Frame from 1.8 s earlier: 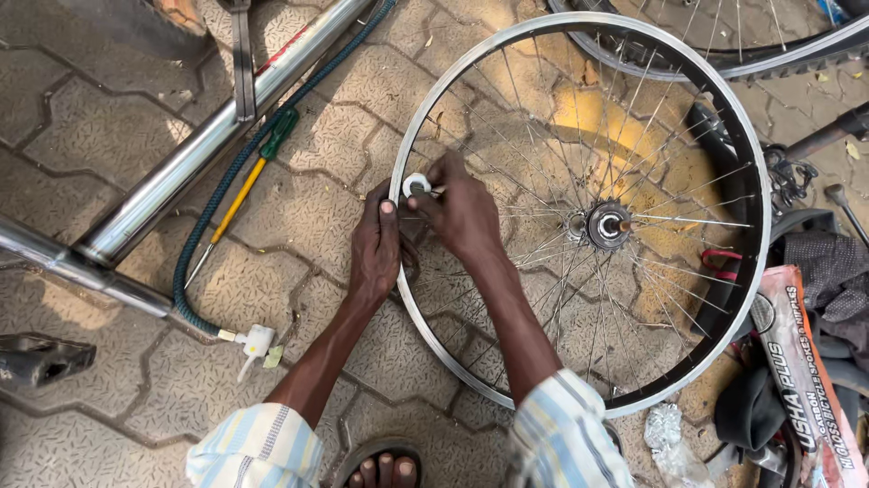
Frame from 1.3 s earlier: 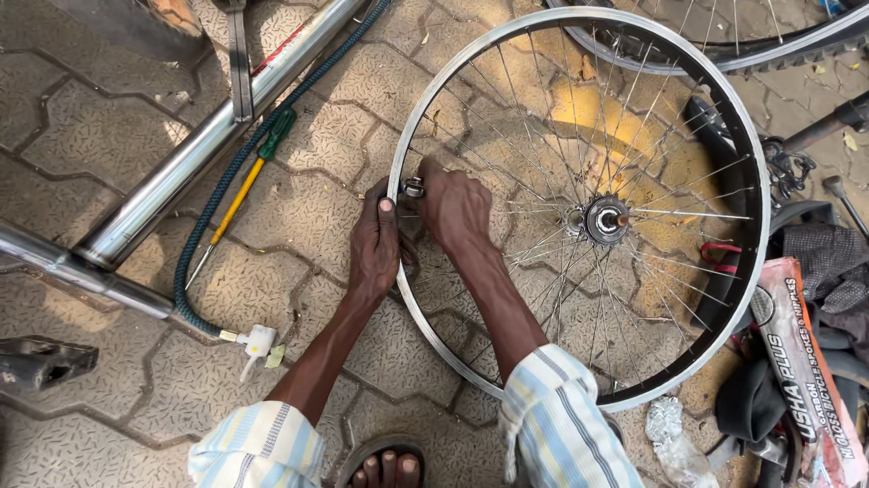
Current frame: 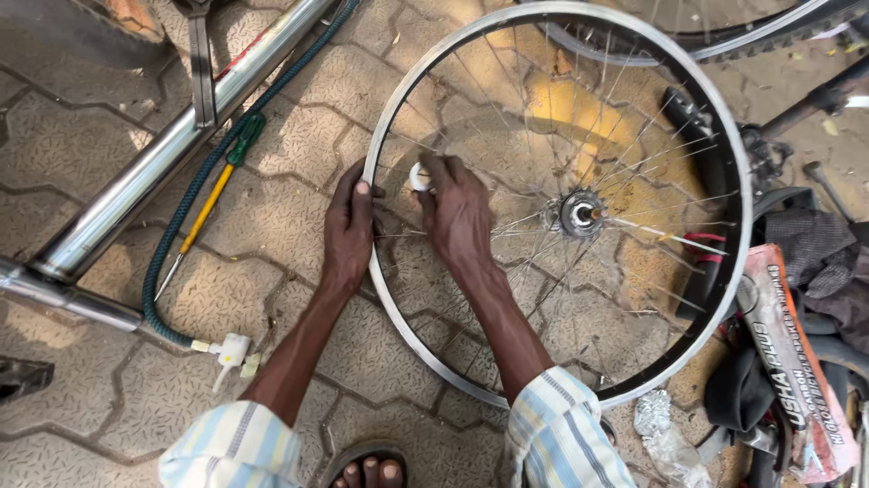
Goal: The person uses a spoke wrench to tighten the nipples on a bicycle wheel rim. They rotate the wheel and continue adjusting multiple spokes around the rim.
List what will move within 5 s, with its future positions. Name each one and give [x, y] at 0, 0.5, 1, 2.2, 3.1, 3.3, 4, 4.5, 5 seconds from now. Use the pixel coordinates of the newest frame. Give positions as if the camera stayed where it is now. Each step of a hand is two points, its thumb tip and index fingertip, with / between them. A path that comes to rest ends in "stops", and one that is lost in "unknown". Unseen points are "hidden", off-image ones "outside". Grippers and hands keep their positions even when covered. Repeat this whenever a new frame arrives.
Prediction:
round metal spoke wrench: [421, 176] [393, 177] [395, 177] [395, 173] [409, 201] [415, 186] [409, 189] [390, 191] [390, 194]
left hand: [364, 182]/[369, 160] [368, 183]/[373, 168] [365, 178]/[374, 167] [364, 182]/[374, 167] [373, 149]/[376, 135] [370, 184]/[373, 170] [365, 188]/[377, 200] stops
right hand: [416, 191]/[420, 161] [396, 192]/[403, 181] [394, 191]/[404, 183] [395, 185]/[403, 172] [414, 213]/[415, 202] [417, 209]/[418, 203] [410, 204]/[409, 182] [397, 206]/[400, 197] [395, 207]/[407, 188]

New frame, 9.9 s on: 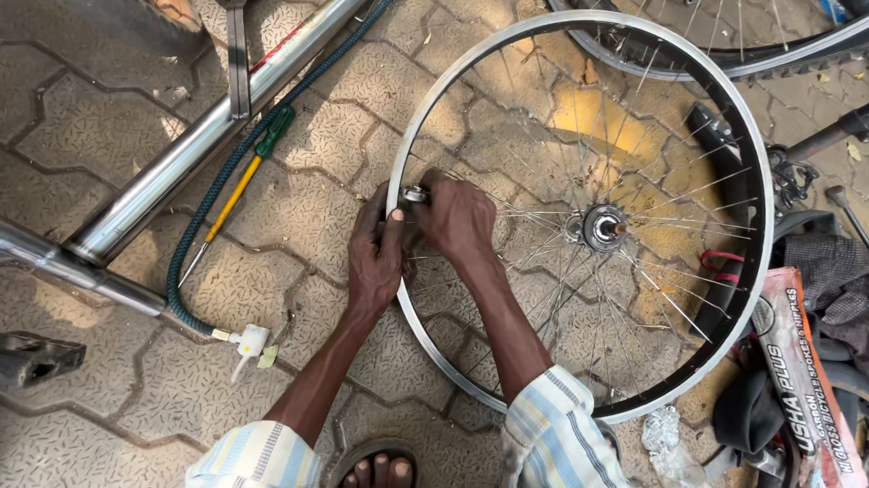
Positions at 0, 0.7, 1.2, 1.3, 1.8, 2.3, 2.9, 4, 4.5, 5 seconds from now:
right hand: [429, 198]/[427, 195] [419, 199]/[425, 193] [412, 205]/[420, 193] [415, 201]/[425, 195] [412, 201]/[427, 192] [417, 201]/[426, 190] [407, 202]/[415, 195] [407, 205]/[420, 188] [418, 200]/[425, 189] [413, 199]/[426, 189]

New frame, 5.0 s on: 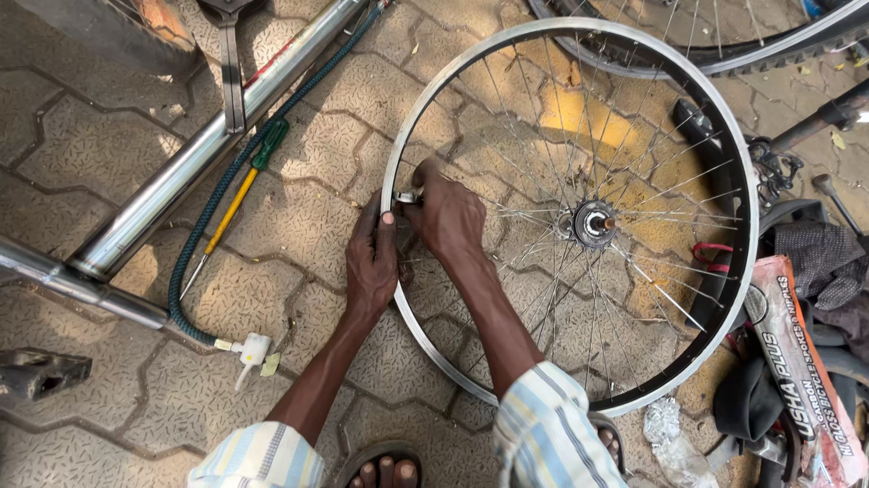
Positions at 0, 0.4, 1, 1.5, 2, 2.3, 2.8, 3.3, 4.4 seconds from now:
bicycle wheel without tire: [578, 221] [578, 220] [576, 219] [577, 221] [577, 217] [576, 219] [575, 218] [572, 218] [547, 208]
round metal spoke wrench: [406, 197] [404, 194] [403, 197] [403, 200] [417, 202] [403, 203] [401, 198] [403, 200] [380, 200]
left hand: [386, 214]/[384, 188] [383, 213]/[385, 188] [395, 249]/[374, 216] [394, 224]/[378, 191] [395, 216]/[387, 192] [394, 215]/[385, 193] [379, 211]/[387, 195] [377, 215]/[381, 198] [362, 209]/[365, 196]
right hand: [408, 204]/[420, 194] [402, 210]/[414, 203] [419, 228]/[412, 201] [403, 220]/[409, 208] [414, 207]/[419, 207] [407, 213]/[418, 197] [401, 212]/[416, 197] [404, 212]/[413, 201] [377, 218]/[391, 206]

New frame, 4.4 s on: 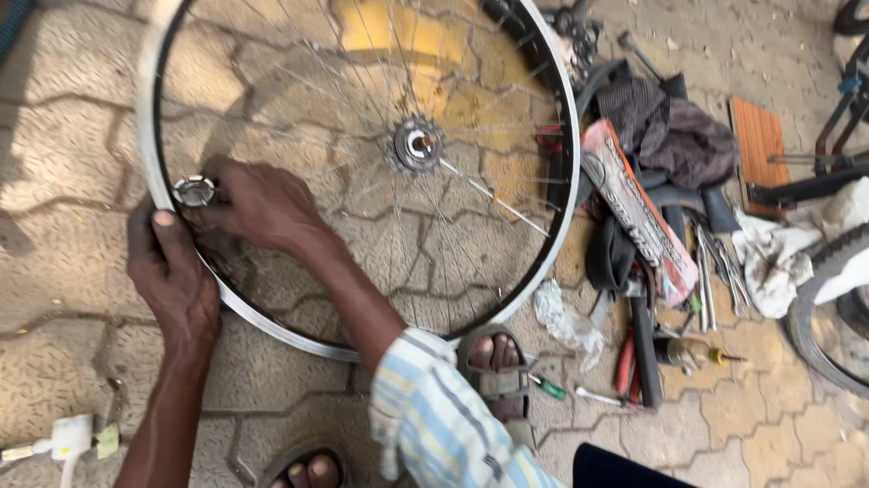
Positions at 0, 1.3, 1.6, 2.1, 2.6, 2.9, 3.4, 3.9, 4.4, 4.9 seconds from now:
bicycle wheel without tire: [386, 138] [417, 140] [418, 139] [418, 140] [416, 139] [415, 141] [419, 142] [412, 144] [394, 7] outside
round metal spoke wrench: [194, 191] [231, 181] [222, 180] [223, 175] [218, 175] [246, 175] [251, 180] [237, 173] [625, 57] [503, 86]
left hand: [163, 211]/[167, 193] [200, 208]/[201, 184] [201, 208]/[200, 184] [226, 235]/[199, 209] [241, 246]/[206, 222] [214, 207]/[184, 177] [219, 216]/[187, 183] [219, 203]/[181, 171] outside unknown
right hand: [200, 213]/[213, 193] [245, 201]/[237, 175] [232, 203]/[230, 175] [225, 182]/[228, 163] [223, 194]/[215, 151] [243, 198]/[245, 151] [266, 173]/[271, 190] [239, 187]/[234, 145] [609, 75]/[625, 33] [511, 106]/[509, 85]

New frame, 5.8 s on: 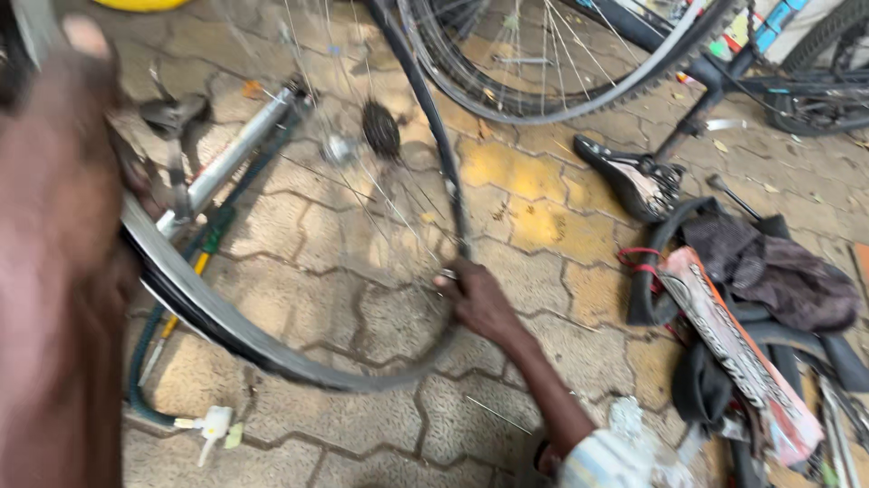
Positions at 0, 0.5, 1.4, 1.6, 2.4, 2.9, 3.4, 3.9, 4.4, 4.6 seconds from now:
bicycle wheel without tire: [333, 142] [405, 235] [404, 234] [411, 235] [415, 229] [417, 229] [421, 229] [418, 227] [420, 228] [426, 226]
round metal spoke wrench: [447, 275] [540, 301] [414, 298] [390, 303] [329, 281] [302, 285] [282, 295] [263, 305] [264, 309] [269, 302]
left hand: [118, 72]/[122, 88] [242, 284]/[209, 266] [271, 328]/[221, 305] [250, 314]/[215, 293] [252, 344]/[239, 316] [232, 329]/[228, 304] [226, 343]/[246, 331] [226, 343]/[245, 329] [234, 341]/[249, 326] [241, 333]/[257, 317]
right hand: [445, 281]/[455, 281] [528, 309]/[543, 308] [405, 313]/[412, 311] [387, 314]/[390, 308] [329, 302]/[327, 266] [305, 302]/[293, 271] [278, 313]/[250, 295] [263, 326]/[265, 300] [270, 324]/[275, 302] [280, 312]/[278, 290]

